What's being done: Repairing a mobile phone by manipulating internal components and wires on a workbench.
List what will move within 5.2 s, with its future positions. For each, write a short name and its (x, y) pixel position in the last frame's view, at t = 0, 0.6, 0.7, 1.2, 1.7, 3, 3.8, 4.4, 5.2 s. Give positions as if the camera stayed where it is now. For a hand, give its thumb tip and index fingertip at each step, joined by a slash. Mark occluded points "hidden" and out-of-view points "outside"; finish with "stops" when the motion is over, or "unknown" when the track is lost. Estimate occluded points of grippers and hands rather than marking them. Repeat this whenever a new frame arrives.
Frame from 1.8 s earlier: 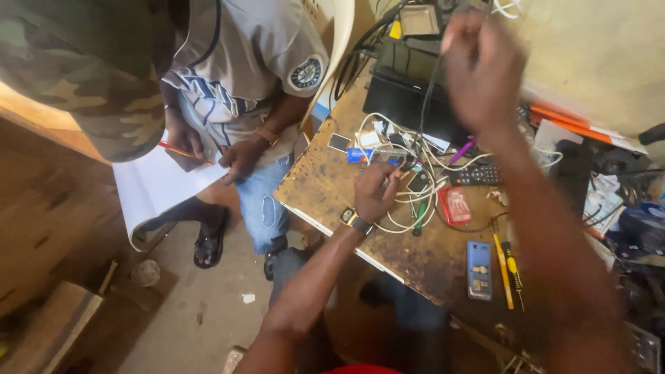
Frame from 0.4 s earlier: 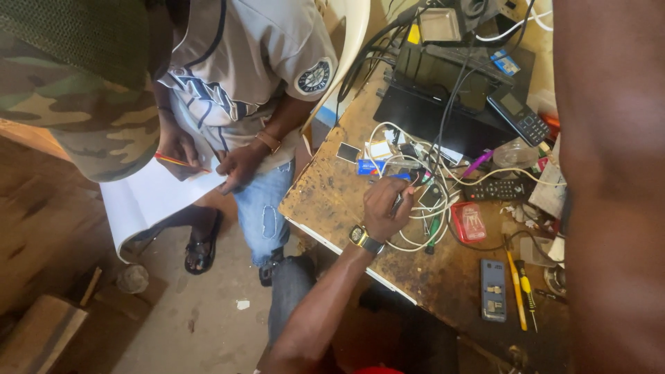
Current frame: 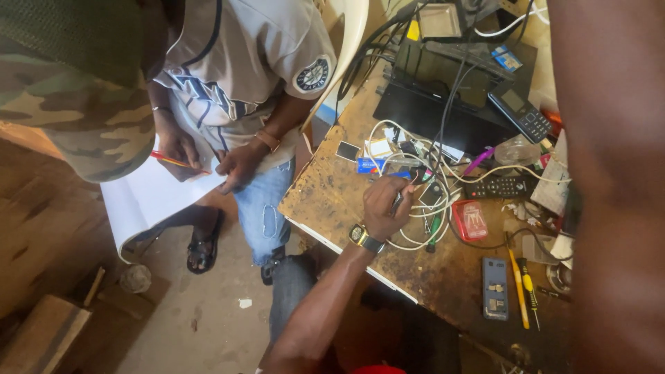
blue mobile phone: (496, 289) (496, 289) (496, 289) (496, 289) (496, 289) (496, 289) (506, 291) (501, 287) (473, 276)
phone battery: hidden hidden hidden hidden hidden hidden hidden (506, 299) (490, 291)
black cable: (439, 140) (410, 158) (407, 156) (413, 163) (419, 159) (403, 162) stops
thin dark tweezers: hidden (535, 82) (557, 104) (516, 235) (509, 219) (482, 258) (526, 302) (524, 301) hidden
left hand: (413, 185)/(411, 186) (397, 184)/(400, 181) (398, 185)/(399, 181) (401, 188)/(402, 185) (426, 195)/(426, 194) (487, 246)/(506, 242) (503, 290)/(493, 262) (496, 295)/(495, 269) (463, 261)/(472, 259)

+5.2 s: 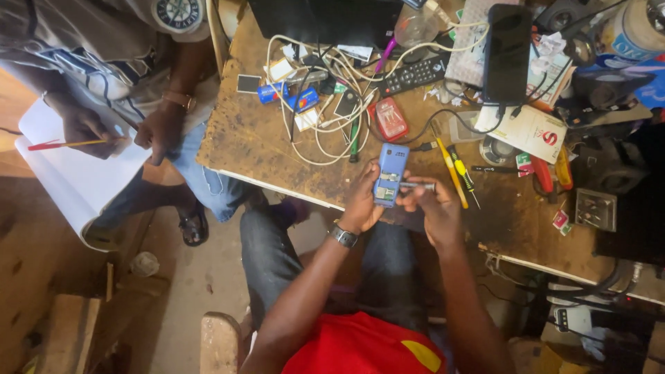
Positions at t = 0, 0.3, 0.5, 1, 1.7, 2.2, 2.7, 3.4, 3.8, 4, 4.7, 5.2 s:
blue mobile phone: (390, 176) (390, 177) (392, 176) (392, 175) (385, 178) (367, 197) (413, 191) stops
phone battery: (415, 186) (412, 182) (399, 186) (393, 185) (396, 188) (388, 186) stops
left hand: (378, 164)/(391, 160) (381, 167)/(393, 163) (378, 167)/(390, 162) (381, 165)/(393, 162) (377, 174)/(384, 168) (364, 189)/(372, 181) (416, 191)/(423, 179) (418, 188)/(421, 179) (419, 187)/(419, 179) (420, 186)/(420, 177) (414, 180)/(420, 173) (412, 180)/(420, 173)
right hand: (418, 187)/(412, 179) (404, 186)/(407, 179) (395, 190)/(394, 181) (386, 193)/(390, 175) (391, 193)/(396, 176) (398, 176)/(406, 168) (410, 225)/(416, 201) (422, 222)/(419, 200) stops

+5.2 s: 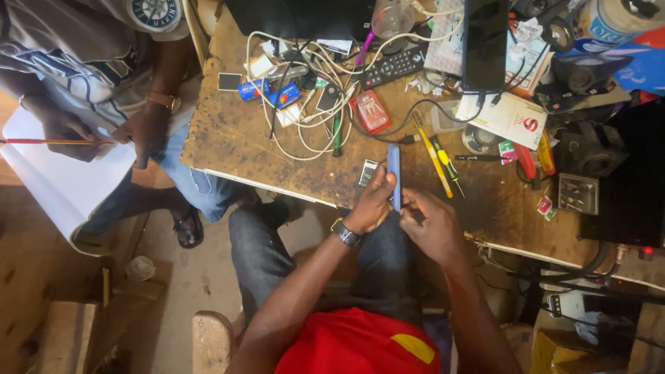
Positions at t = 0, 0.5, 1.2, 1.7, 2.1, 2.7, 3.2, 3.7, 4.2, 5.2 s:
blue mobile phone: (394, 178) (399, 180) (405, 188) (411, 190) (410, 189) (385, 178) (375, 180) (353, 189) (386, 184) (410, 179)
phone front cover: hidden hidden hidden hidden hidden (386, 177) (418, 193) (374, 176) (371, 161) (371, 161)
left hand: (394, 170)/(403, 164) (398, 176)/(403, 162) (400, 185)/(414, 179) (426, 210)/(414, 189) (425, 205)/(418, 194) (385, 164)/(400, 163) (361, 172)/(391, 163) (338, 177)/(368, 182) (373, 173)/(391, 177) (400, 196)/(404, 196)
right hand: (405, 213)/(404, 192) (406, 213)/(406, 194) (415, 196)/(416, 163) (431, 192)/(426, 181) (437, 188)/(427, 174) (401, 179)/(405, 166) (428, 182)/(433, 168) (383, 174)/(388, 163) (399, 211)/(403, 197) (417, 203)/(424, 191)

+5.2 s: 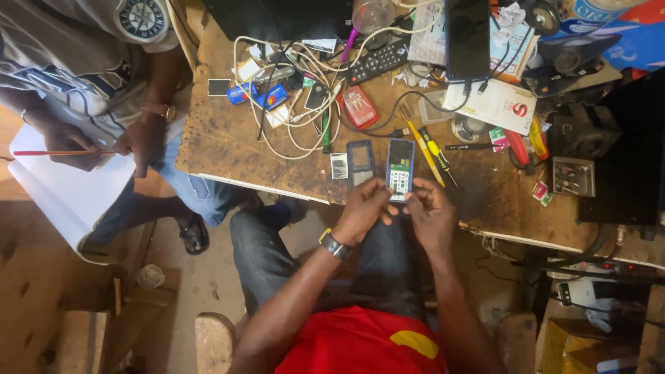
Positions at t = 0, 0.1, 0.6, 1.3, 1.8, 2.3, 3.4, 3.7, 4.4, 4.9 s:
blue mobile phone: (399, 170) (401, 175) (413, 179) (407, 178) (405, 174) stops
thin dark tweezers: hidden hidden hidden hidden (435, 194) (436, 196) hidden hidden (493, 241) (562, 254)
left hand: (390, 188)/(394, 189) (390, 187)/(393, 188) (406, 180)/(397, 179) (397, 178)/(390, 161) (394, 195)/(399, 165) (400, 195)/(391, 168) (390, 192)/(387, 179) (383, 199)/(393, 193) (492, 254)/(498, 258) (577, 270)/(581, 267)
right hand: (408, 195)/(415, 182) (409, 197)/(413, 185) (425, 189)/(431, 171) (414, 199)/(416, 185) (426, 188)/(426, 178) (431, 187)/(428, 179) (423, 190)/(435, 193) (424, 207)/(428, 201) (506, 242)/(502, 238) (571, 257)/(566, 251)

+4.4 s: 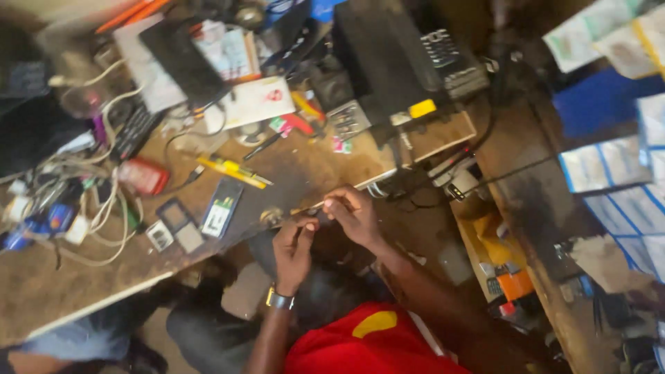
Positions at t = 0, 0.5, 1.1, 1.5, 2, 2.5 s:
thin dark tweezers: (312, 209) (367, 187) (436, 170) hidden hidden hidden
left hand: (309, 223)/(318, 222) (370, 197)/(374, 192) (429, 173)/(434, 167) (441, 157)/(448, 152) (443, 154)/(451, 140) (409, 167)/(416, 166)
right hand: (328, 202)/(326, 200) (385, 183)/(383, 179) (455, 158)/(454, 158) (505, 145)/(501, 146) (551, 130)/(549, 130) (586, 131)/(579, 123)

